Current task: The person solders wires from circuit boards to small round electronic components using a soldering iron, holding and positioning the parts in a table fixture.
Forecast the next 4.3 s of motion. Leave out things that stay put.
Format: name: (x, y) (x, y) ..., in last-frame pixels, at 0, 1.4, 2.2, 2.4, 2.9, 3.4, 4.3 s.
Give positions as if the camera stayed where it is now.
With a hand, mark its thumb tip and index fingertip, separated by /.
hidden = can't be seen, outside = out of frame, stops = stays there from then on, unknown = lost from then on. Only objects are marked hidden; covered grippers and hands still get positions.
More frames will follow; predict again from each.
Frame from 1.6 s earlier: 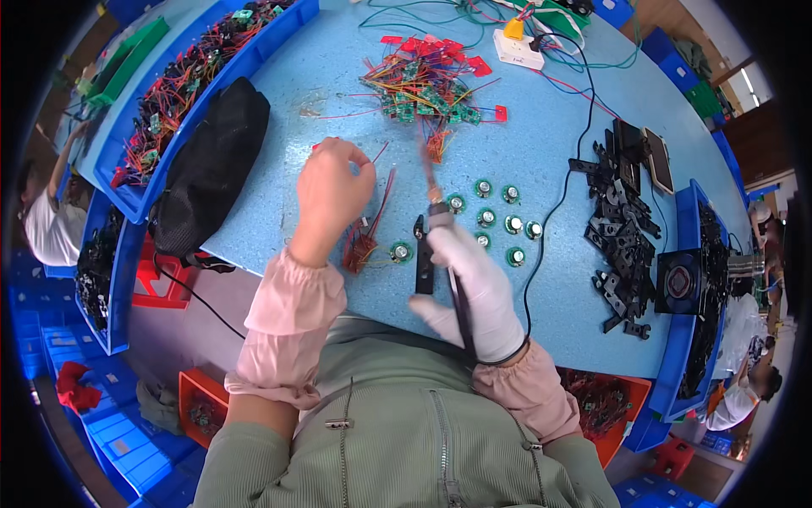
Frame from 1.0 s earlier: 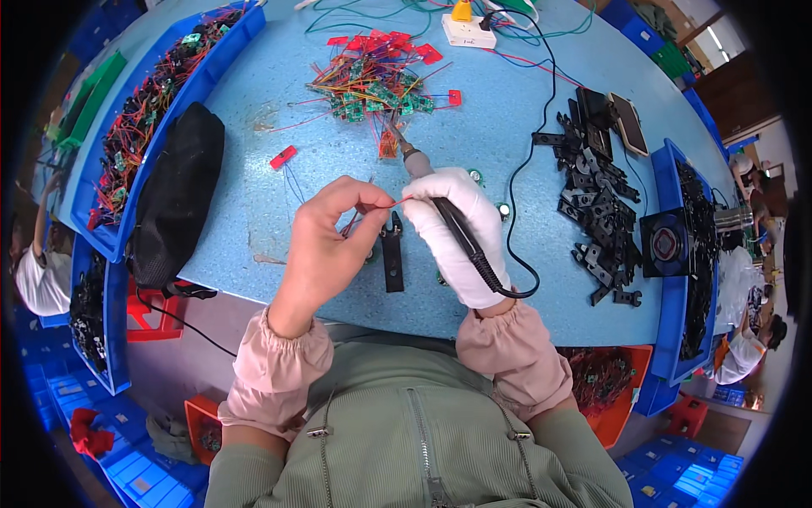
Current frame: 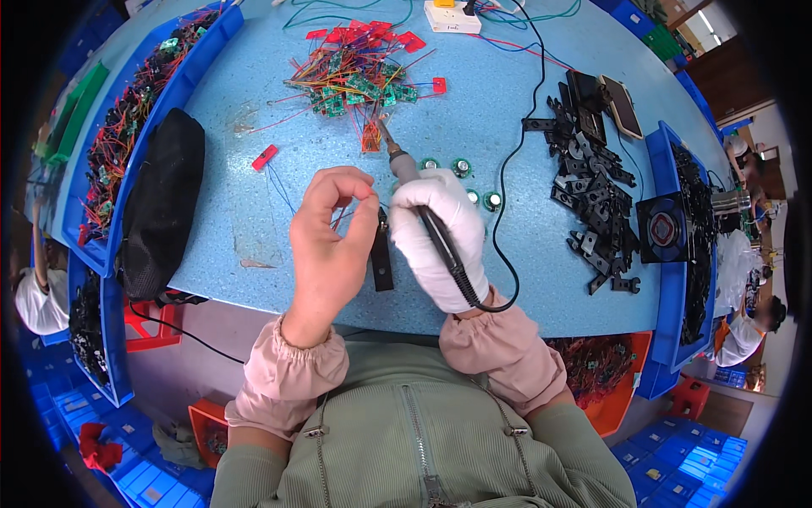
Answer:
soldering iron: (419, 197) (451, 264) (457, 256) (451, 252) (452, 250) (451, 244) (462, 231)
circuit board with wires and red tab: (340, 218) (316, 222) (312, 213) (315, 212) (314, 220) (311, 225) (319, 217)
left hand: (373, 205)/(377, 196) (347, 248)/(350, 240) (355, 239)/(356, 233) (354, 239)/(355, 233) (363, 241)/(362, 237) (364, 240)/(361, 234) (376, 226)/(372, 226)
right hand: (391, 217)/(387, 205) (446, 286)/(434, 262) (442, 286)/(439, 257) (439, 285)/(434, 258) (447, 278)/(436, 251) (447, 274)/(435, 249) (452, 248)/(442, 222)

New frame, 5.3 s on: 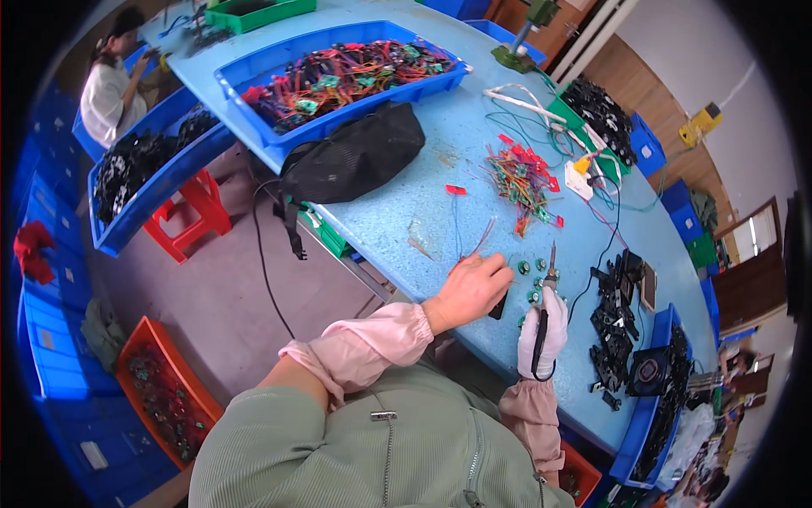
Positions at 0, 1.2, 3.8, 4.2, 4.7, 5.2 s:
soldering iron: (547, 305) (540, 320) (529, 336) (532, 333) (524, 290) (516, 281)
circuit board with wires and red tab: (468, 254) (457, 247) hidden (454, 245) stops
left hand: (503, 282)/(505, 278) (482, 284)/(489, 282) unknown
right hand: (531, 314)/(546, 287) (521, 331)/(536, 307) (517, 341)/(527, 328) (517, 341)/(528, 324) (508, 314)/(524, 275) (497, 309)/(517, 265)

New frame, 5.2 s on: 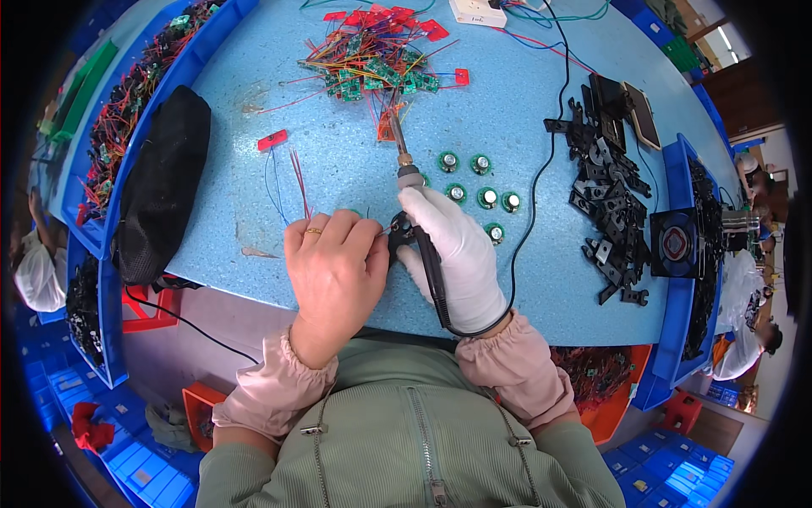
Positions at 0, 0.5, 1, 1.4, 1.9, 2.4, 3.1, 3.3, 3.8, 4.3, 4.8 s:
soldering iron: (417, 210) (445, 198) (444, 221) (433, 220) (486, 315) (478, 313) (491, 305) (515, 272) (518, 266) (580, 241) (612, 206)
black forked plastic bracket: (397, 239) (411, 259) (412, 255) (405, 240) stops
circuit board with wires and red tab: (302, 216) (309, 224) (308, 236) stops
left hand: (373, 240)/(375, 233) (392, 253)/(406, 244) (390, 247)/(397, 242) (391, 255)/(394, 250) (385, 251)/(392, 249) unknown
right hand: (414, 255)/(402, 194) (419, 246)/(434, 177) (436, 269)/(431, 197) (422, 262)/(416, 208) (475, 323)/(473, 307) (464, 326)/(464, 312) (478, 319)/(477, 299) (494, 296)/(496, 271) (501, 282)/(504, 255) (546, 252)/(560, 223) (590, 227)/(612, 189)

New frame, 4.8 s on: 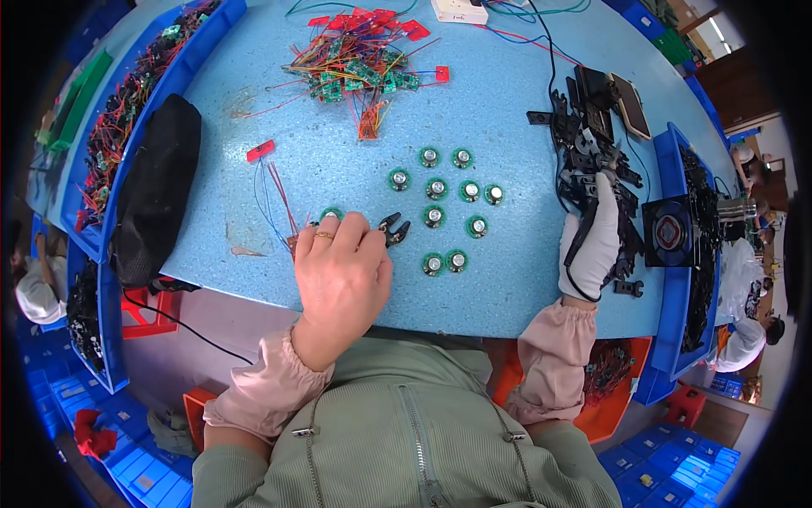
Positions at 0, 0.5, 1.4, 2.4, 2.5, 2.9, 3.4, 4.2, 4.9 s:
soldering iron: (600, 197) (604, 199) (505, 210) (483, 218) (503, 207) (490, 192) (483, 193) (487, 191) (491, 192)
black forked plastic bracket: (390, 234) (389, 234) (390, 233) (258, 176) stops
black forked plastic bracket: hidden hidden (464, 256) (421, 258) (388, 263) (377, 256) stops
circuit board with wires and red tab: (294, 241) (294, 243) (295, 242) (215, 228) stops
circuit board with wires and red tab: hidden hidden hidden hidden hidden hidden hidden outside (340, 232)
green circuit board with wires: hidden hidden hidden hidden hidden hidden hidden (307, 97) (276, 122)
left hand: (372, 252)/(373, 249) (372, 252)/(376, 247) (375, 251)/(377, 234) (402, 256)/(421, 232) (389, 261)/(413, 242) (376, 127)/(365, 124) (278, 67)/(285, 62) outside (345, 246)/(345, 230)
right hand: (579, 219)/(599, 179) (589, 221)/(607, 176) (468, 246)/(503, 182) (442, 252)/(469, 194) (455, 245)/(484, 186) (453, 220)/(476, 170) (454, 221)/(472, 172) (455, 219)/(475, 170) (467, 216)/(478, 169)

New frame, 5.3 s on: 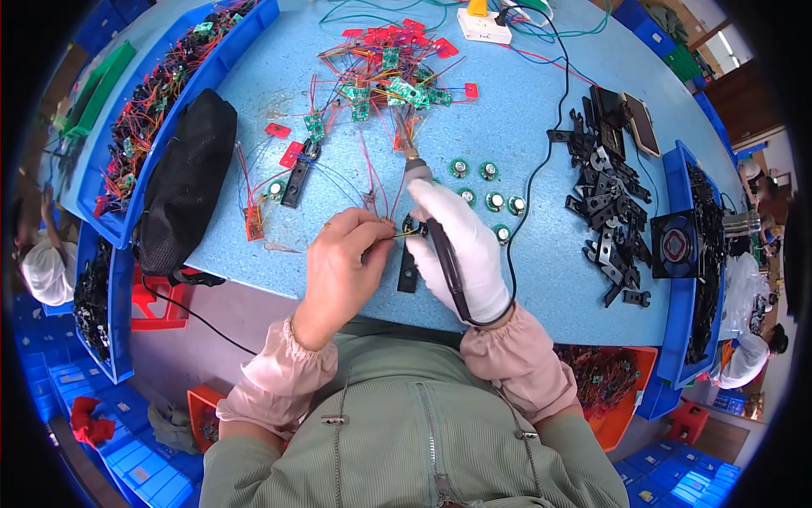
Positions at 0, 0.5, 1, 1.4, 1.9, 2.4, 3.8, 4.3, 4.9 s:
soldering iron: (428, 210) (423, 207) (434, 203) (440, 204) (443, 207) (443, 205) (438, 169) (520, 227) (494, 257)
circuit board with wires and red tab: (378, 231) (377, 233) (384, 223) (382, 223) (381, 218) (380, 219) (396, 205) (395, 203) (389, 202)
left hand: (384, 247)/(386, 231) (370, 240)/(371, 212) (390, 249)/(398, 235) (390, 253)/(396, 246) (395, 249)/(398, 240) (392, 253)/(399, 245) (402, 198)/(410, 196) (401, 202)/(405, 200) (400, 201)/(402, 202)
right hand: (421, 242)/(416, 188) (420, 236)/(410, 187) (422, 238)/(421, 180) (423, 237)/(428, 178) (426, 240)/(431, 181) (429, 238)/(435, 178) (437, 202)/(424, 142) (491, 245)/(502, 202) (484, 264)/(480, 241)

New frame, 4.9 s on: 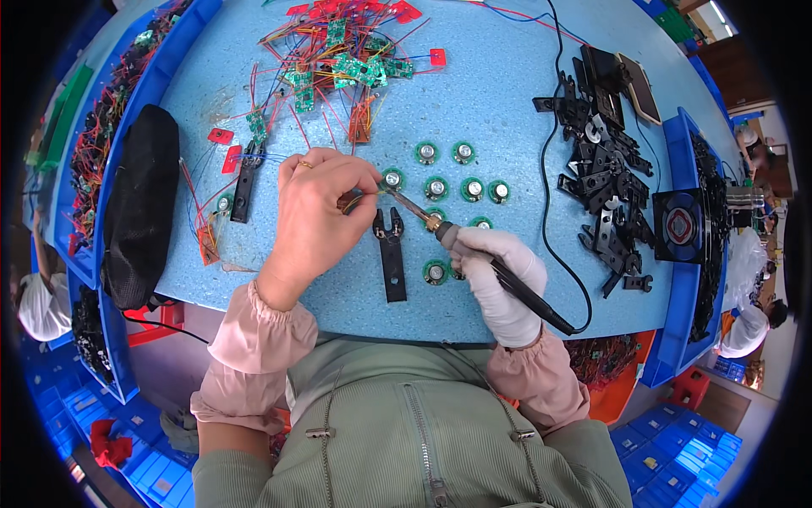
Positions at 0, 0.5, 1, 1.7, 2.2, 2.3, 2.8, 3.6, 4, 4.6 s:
soldering iron: (475, 255) (471, 258) (469, 259) (491, 236) (409, 154) (400, 157) (404, 159) (409, 156) (484, 256) (473, 261)
circuit board with wires and red tab: (350, 199) (352, 200) (353, 202) (354, 204) (356, 212) (357, 211) (348, 189) (327, 152) stops
right hand: (463, 263)/(456, 238) (452, 268)/(451, 247) (449, 270)/(450, 251) (471, 255)/(466, 223) (412, 188)/(387, 126) (402, 185)/(376, 128) (402, 184)/(378, 126) (408, 188)/(391, 123) (469, 273)/(466, 240) (457, 270)/(452, 245)

